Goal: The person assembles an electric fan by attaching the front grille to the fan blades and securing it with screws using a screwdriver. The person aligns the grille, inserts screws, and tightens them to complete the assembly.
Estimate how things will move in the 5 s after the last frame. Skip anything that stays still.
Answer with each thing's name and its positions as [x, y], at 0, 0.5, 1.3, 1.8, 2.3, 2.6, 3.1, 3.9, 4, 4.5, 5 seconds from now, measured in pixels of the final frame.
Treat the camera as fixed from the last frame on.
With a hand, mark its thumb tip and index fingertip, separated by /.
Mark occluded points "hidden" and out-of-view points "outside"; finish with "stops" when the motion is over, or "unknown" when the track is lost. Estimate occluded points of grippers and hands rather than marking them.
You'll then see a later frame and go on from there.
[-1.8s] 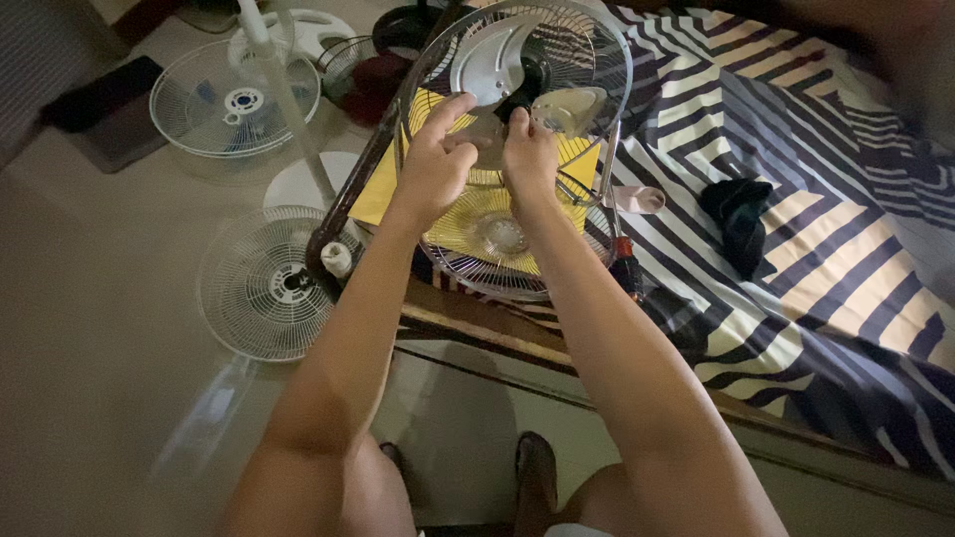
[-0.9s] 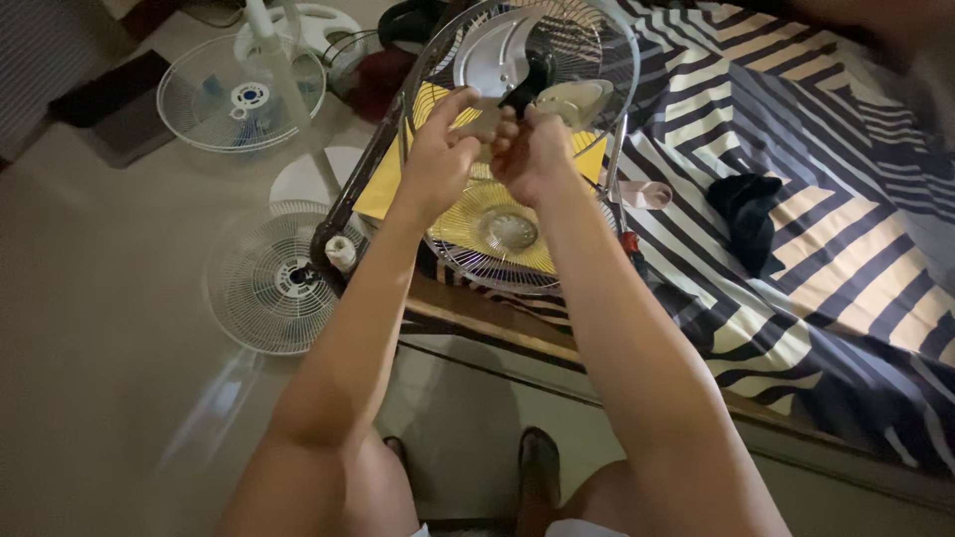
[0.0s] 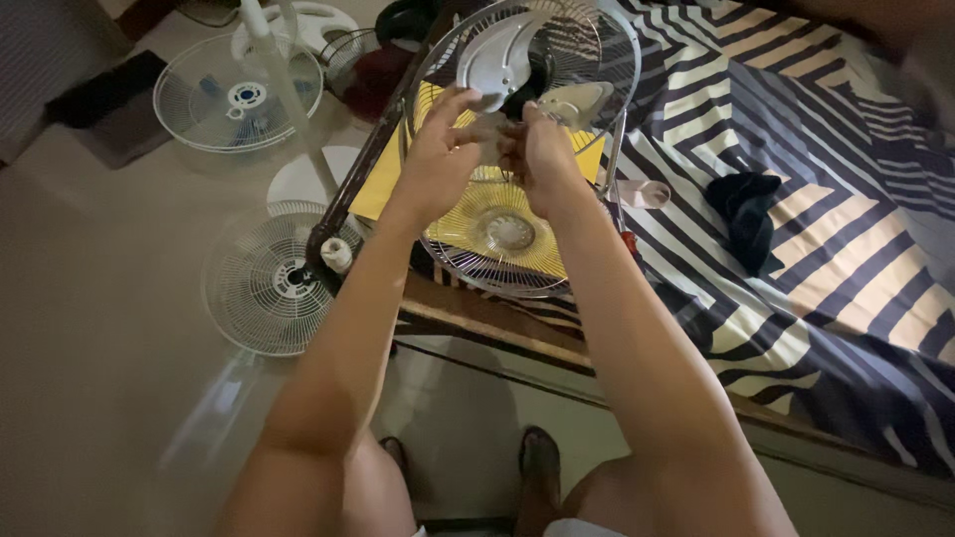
chrome wire front fan grille: [510, 230] [508, 227] [515, 225] [518, 215] [522, 143] [511, 124] [505, 119] [511, 127] [511, 126] [512, 123] [509, 101]
left hand: [473, 151]/[485, 93] [405, 166]/[416, 139] [415, 219]/[420, 209] [419, 198]/[421, 195] [409, 144]/[416, 140] [401, 124]/[403, 121] [386, 106]/[394, 105] [387, 119]/[395, 117] [389, 118]/[397, 115] [390, 113]/[397, 112] [390, 91]/[390, 78]
right hand: [528, 106]/[508, 122] [587, 221]/[592, 192] [625, 229]/[623, 230] [630, 203]/[627, 184] [600, 167]/[621, 130] [598, 149]/[609, 130] [586, 155]/[615, 131] [594, 159]/[620, 133] [596, 160]/[622, 135] [599, 151]/[624, 124] [595, 127]/[629, 106]

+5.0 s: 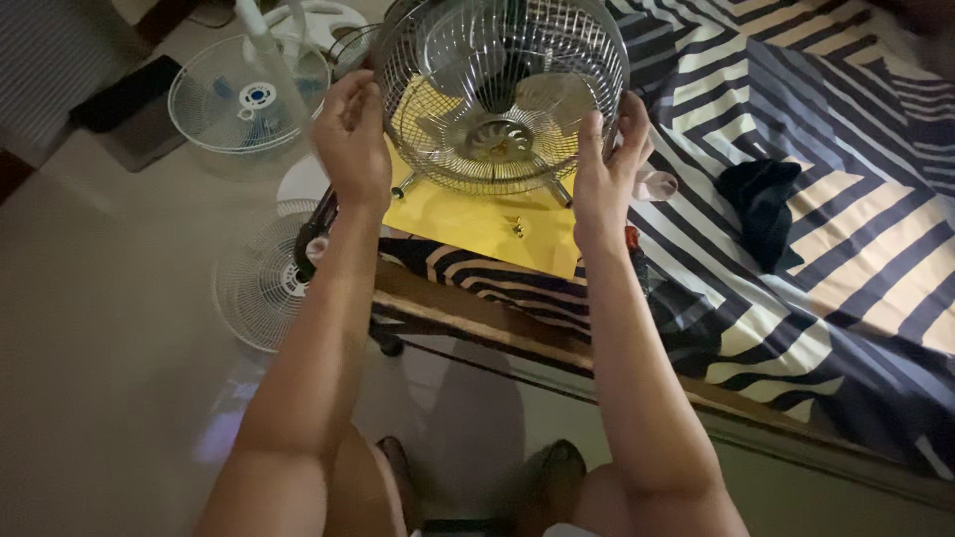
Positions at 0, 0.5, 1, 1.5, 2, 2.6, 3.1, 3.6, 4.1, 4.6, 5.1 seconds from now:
chrome wire front fan grille: [500, 92] [501, 94] [498, 96] [500, 95] [496, 97] [497, 100] [501, 93] [501, 78] [500, 76] [503, 70] [507, 69]
metal desk fan body with blades: [500, 78] [503, 80] [502, 82] [503, 80] [500, 83] [499, 86] [503, 79] [504, 68] [502, 68] [502, 59] [509, 55]
left hand: [373, 88]/[374, 73] [452, 119]/[373, 62] [463, 154]/[365, 67] [454, 179]/[369, 74] [456, 178]/[368, 81] [462, 173]/[371, 82] [484, 103]/[420, 8] [555, 105]/outside [549, 109]/outside [517, 92]/outside [489, 93]/outside
right hand: [591, 116]/[629, 92] [587, 113]/[631, 91] [577, 114]/[625, 94] [587, 110]/[625, 97] [581, 105]/[620, 98] [591, 102]/[615, 104] [591, 99]/[619, 104] [591, 101]/[617, 109] [592, 98]/[622, 113] [594, 95]/[621, 115] [596, 92]/[624, 105]

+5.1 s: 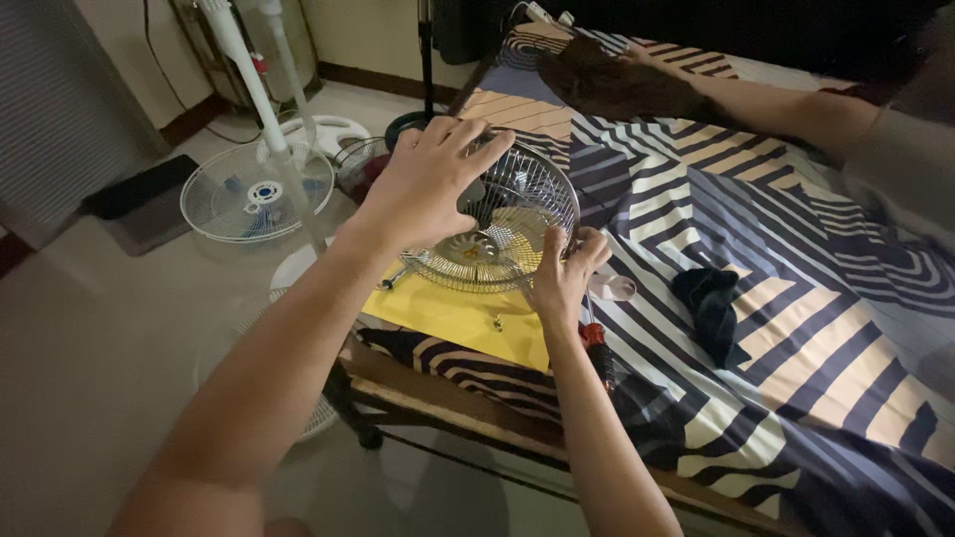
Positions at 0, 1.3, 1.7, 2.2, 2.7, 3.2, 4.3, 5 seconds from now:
small metal screw: hidden hidden hidden hidden [553, 272] [576, 246] [566, 186] [559, 177]
right hand: [555, 228]/[580, 235] [494, 313]/[501, 316] [496, 313]/[500, 314] [490, 312]/[497, 314] [555, 278]/[554, 272] [574, 248]/[586, 239] [570, 191]/[590, 171] [560, 181]/[570, 164]

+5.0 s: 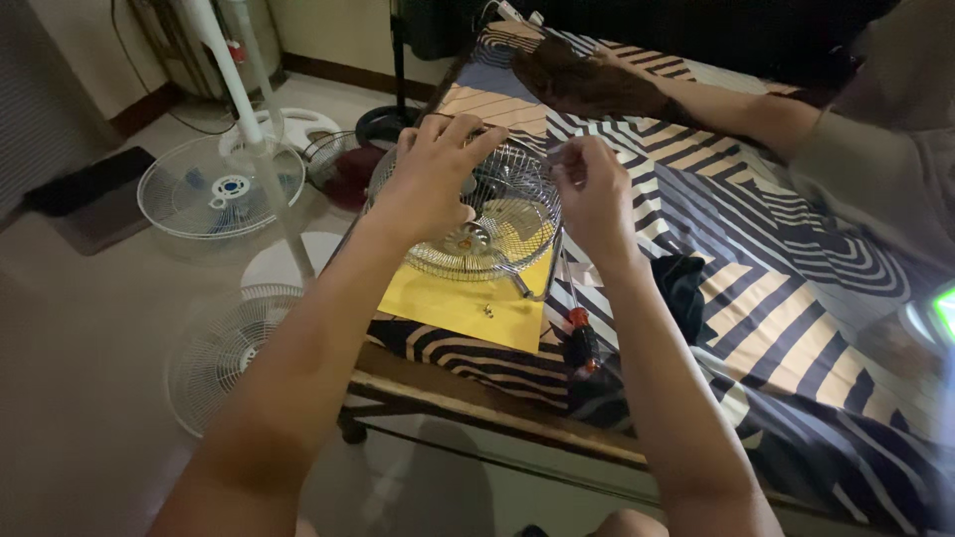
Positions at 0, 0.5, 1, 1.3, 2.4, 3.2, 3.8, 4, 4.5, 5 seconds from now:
left hand: [461, 218]/[503, 134] [459, 217]/[501, 132] [461, 218]/[500, 133] [458, 218]/[498, 134] [465, 214]/[502, 133] [469, 220]/[502, 131] [473, 215]/[415, 123] stops
right hand: [555, 168]/[564, 152] [547, 177]/[553, 158] [553, 178]/[549, 167] [551, 182]/[551, 174] [552, 173]/[551, 165] [556, 177]/[551, 166] [557, 180]/[552, 181] [558, 179]/[553, 172] [503, 306]/[502, 295] [492, 307]/[487, 303]

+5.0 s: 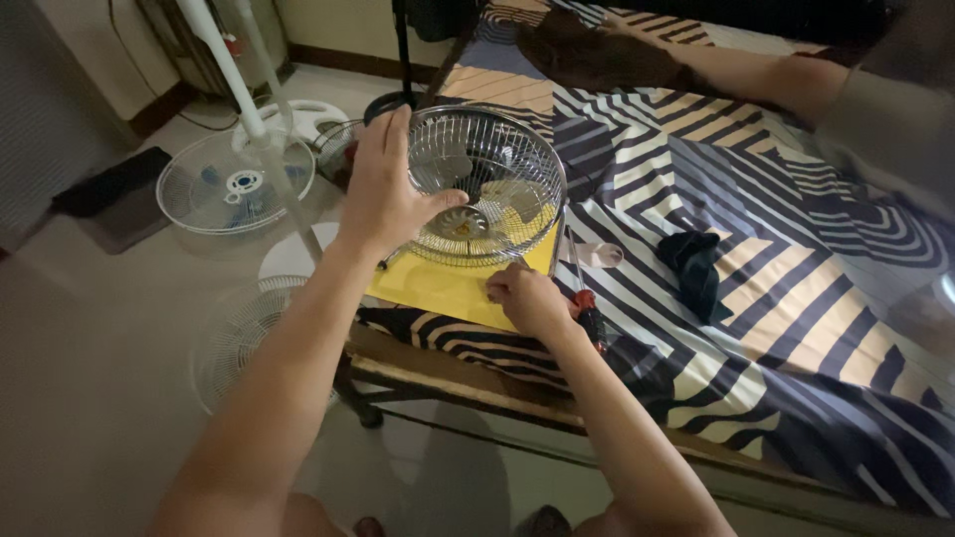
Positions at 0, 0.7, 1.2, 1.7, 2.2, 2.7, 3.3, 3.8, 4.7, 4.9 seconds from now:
small metal screw: hidden hidden hidden hidden hidden hidden [600, 193] [552, 138] stops
left hand: [466, 200]/[405, 108] [465, 199]/[399, 107] [446, 201]/[378, 128] [461, 202]/[392, 113] [522, 167]/[506, 118] [551, 160]/[543, 123] [555, 158]/[540, 131] [552, 158]/[538, 125] [551, 161]/[539, 134] [551, 157]/[538, 133]
right hand: [496, 289]/[491, 286] [497, 295]/[493, 293] [504, 299]/[494, 291] [498, 298]/[503, 282] [501, 295]/[505, 295] [492, 306]/[497, 307] [598, 202]/[592, 206] [552, 145]/[553, 163] [558, 150]/[557, 153] [556, 150]/[550, 162]

